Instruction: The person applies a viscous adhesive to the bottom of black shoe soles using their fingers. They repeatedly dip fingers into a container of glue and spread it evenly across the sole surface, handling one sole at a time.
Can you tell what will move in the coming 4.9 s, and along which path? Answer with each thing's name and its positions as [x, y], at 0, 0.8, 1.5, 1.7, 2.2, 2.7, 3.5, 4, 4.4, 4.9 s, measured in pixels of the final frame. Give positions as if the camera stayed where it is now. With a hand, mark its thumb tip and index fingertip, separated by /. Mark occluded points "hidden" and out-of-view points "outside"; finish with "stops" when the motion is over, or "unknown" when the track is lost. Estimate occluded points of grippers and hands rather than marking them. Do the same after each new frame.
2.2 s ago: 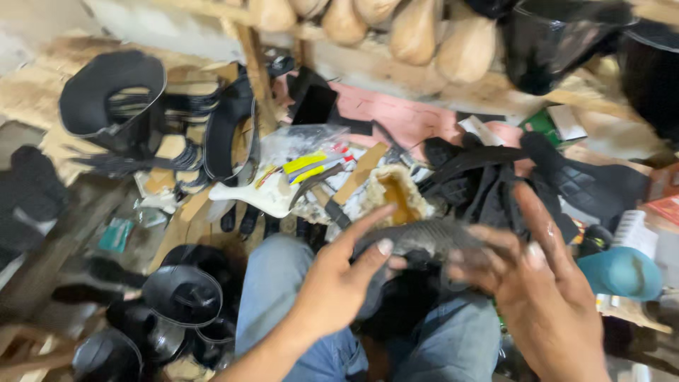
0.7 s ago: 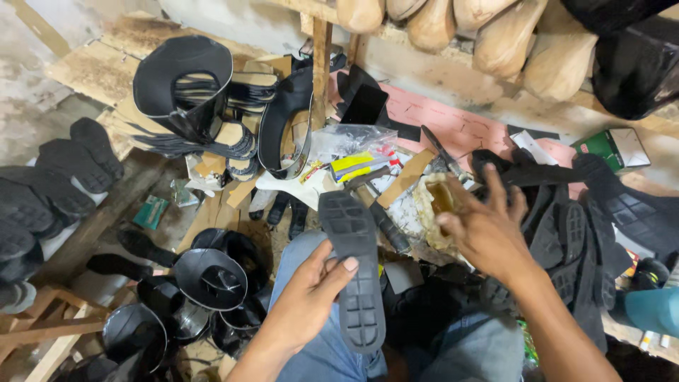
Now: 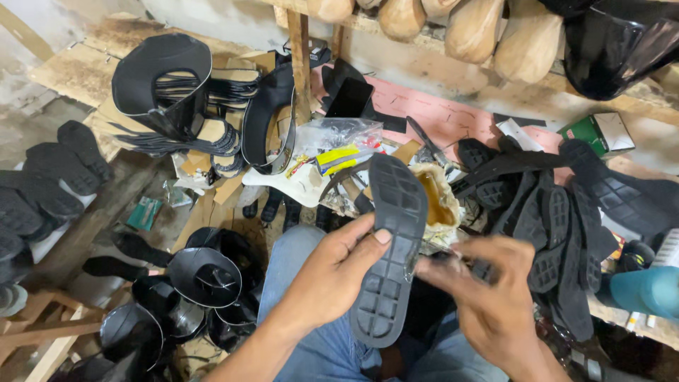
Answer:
black rubber shoe sole: [390, 250] [413, 233] [354, 201] [341, 199] [368, 244] [347, 234] [393, 261] [384, 228] [389, 252] [359, 240]
left hand: [389, 237]/[407, 222] [418, 256]/[402, 203] [400, 233]/[343, 185] [387, 231]/[333, 191] [376, 250]/[346, 181] [351, 253]/[336, 198] [390, 275]/[394, 209] [389, 260]/[389, 201] [384, 285]/[395, 223] [355, 244]/[356, 201]
right hand: [454, 274]/[428, 257] [478, 266]/[447, 252] [449, 283]/[420, 281] [435, 306]/[404, 286] [403, 292]/[455, 234] [404, 244]/[417, 191] [453, 240]/[425, 219] [410, 263]/[419, 207] [460, 237]/[432, 204] [434, 247]/[398, 239]

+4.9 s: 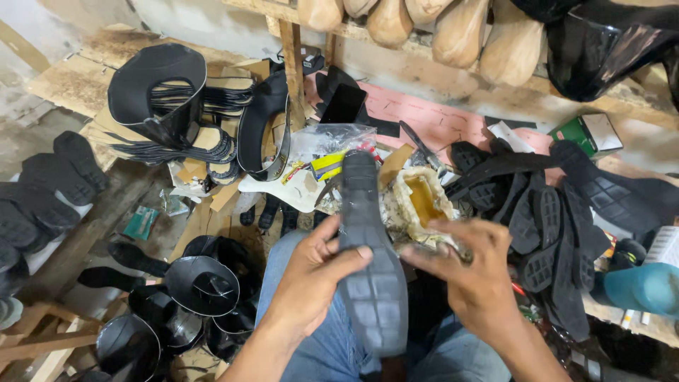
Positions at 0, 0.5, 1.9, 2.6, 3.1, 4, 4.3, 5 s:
black rubber shoe sole: [369, 253] [370, 241] [338, 198] [361, 264] [394, 248] [369, 250] [362, 272] [387, 253]
left hand: [366, 256]/[364, 212] [380, 273]/[377, 220] [379, 222]/[321, 183] [379, 236]/[377, 202] [393, 215]/[393, 179] [373, 238]/[371, 208] [362, 251]/[351, 221] [387, 254]/[380, 192]
right hand: [444, 257]/[409, 251] [420, 251]/[407, 222] [428, 289]/[407, 257] [436, 224]/[444, 217] [435, 276]/[441, 250] [422, 277]/[390, 261] [410, 228]/[417, 186] [454, 238]/[397, 212]

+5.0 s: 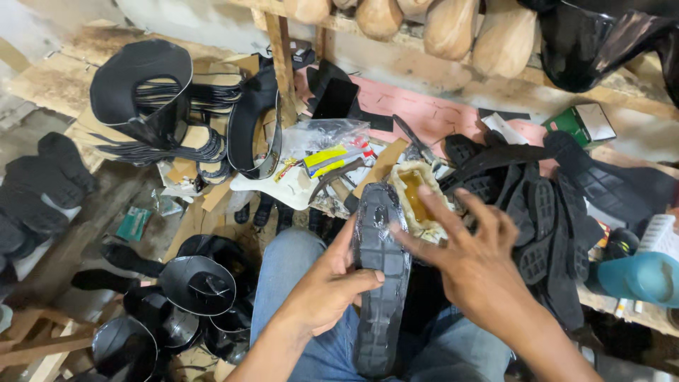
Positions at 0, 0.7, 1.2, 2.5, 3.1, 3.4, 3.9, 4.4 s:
black rubber shoe sole: [380, 278] [371, 286] [333, 243] [164, 286] [237, 282] hidden hidden hidden
left hand: [381, 280]/[373, 208] [314, 219]/[363, 215] [280, 208]/[329, 205] [131, 279]/[143, 287] [223, 254]/[231, 256] [278, 204]/[277, 215] [223, 232]/[225, 228] [443, 250]/[445, 237]
right hand: [454, 260]/[391, 232] [439, 301]/[385, 274] [407, 299]/[384, 253] [407, 253]/[412, 214] [404, 273]/[431, 228] [422, 277]/[444, 233] [493, 240]/[552, 199] [615, 224]/outside

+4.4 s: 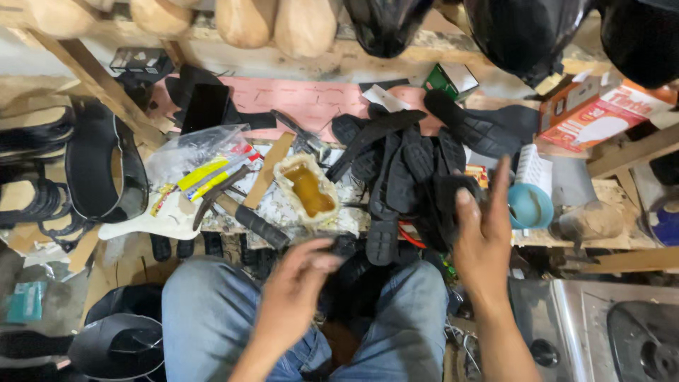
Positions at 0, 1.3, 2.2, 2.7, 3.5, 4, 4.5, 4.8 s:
black rubber shoe sole: [456, 207] [256, 290] [134, 340] [139, 336] [182, 332] [168, 327] [121, 296] [104, 298]
left hand: [321, 265]/[325, 248] [253, 316]/[252, 286] [100, 337]/[149, 303] [113, 343]/[159, 311] [159, 314]/[196, 291] [156, 331]/[181, 292] [144, 312]/[100, 277] [151, 316]/[86, 282]
right hand: [463, 198]/[510, 160] [333, 359]/[333, 274] [269, 231]/[270, 214] [276, 246]/[278, 236] [246, 322]/[195, 312] [255, 310]/[200, 304] [248, 319]/[200, 329] [253, 324]/[193, 335]

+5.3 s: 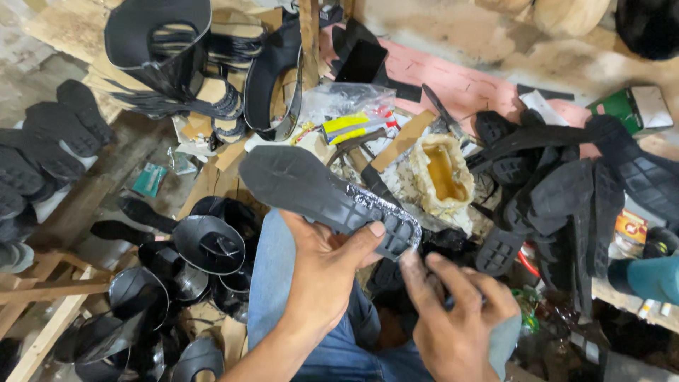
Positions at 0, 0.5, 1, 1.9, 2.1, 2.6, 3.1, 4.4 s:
black rubber shoe sole: [331, 202] [372, 245] [363, 253] [380, 272] [390, 275] [374, 266] [360, 246] [380, 248]
left hand: [376, 232]/[319, 190] [375, 240]/[328, 166] [371, 265]/[366, 221] [378, 288]/[389, 218] [385, 299]/[400, 222] [380, 278]/[383, 213] [367, 247]/[366, 210] [384, 254]/[395, 213]
right hand: [429, 285]/[398, 266] [436, 272]/[500, 231] [415, 240]/[432, 186] [464, 263]/[424, 241] [475, 254]/[431, 230] [442, 264]/[397, 251] [410, 231]/[420, 192] [429, 245]/[409, 222]

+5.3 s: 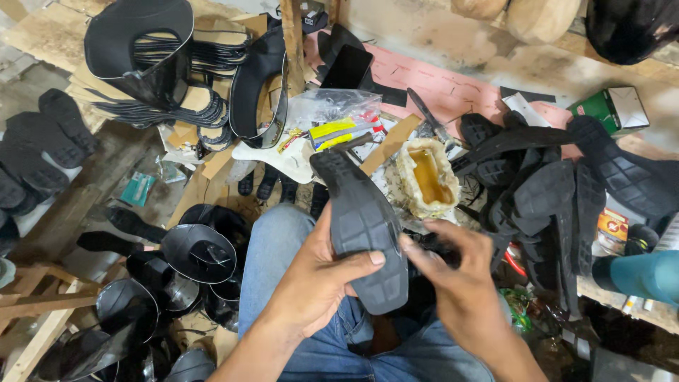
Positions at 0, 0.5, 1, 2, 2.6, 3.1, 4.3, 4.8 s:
black rubber shoe sole: [363, 228] [360, 231] [325, 208] [374, 261] [387, 235] [356, 254] [373, 278] [359, 235]
left hand: [381, 258]/[365, 189] [376, 261]/[357, 195] [366, 232]/[311, 185] [384, 253]/[389, 214] [390, 264]/[388, 209] [356, 242]/[351, 203] [374, 264]/[365, 204] [298, 196]/[341, 186]
right hand: [435, 272]/[410, 256] [434, 258]/[399, 249] [424, 285]/[400, 263] [426, 244]/[415, 219] [425, 258]/[445, 205] [422, 280]/[385, 273] [437, 277]/[379, 266] [423, 290]/[426, 222]

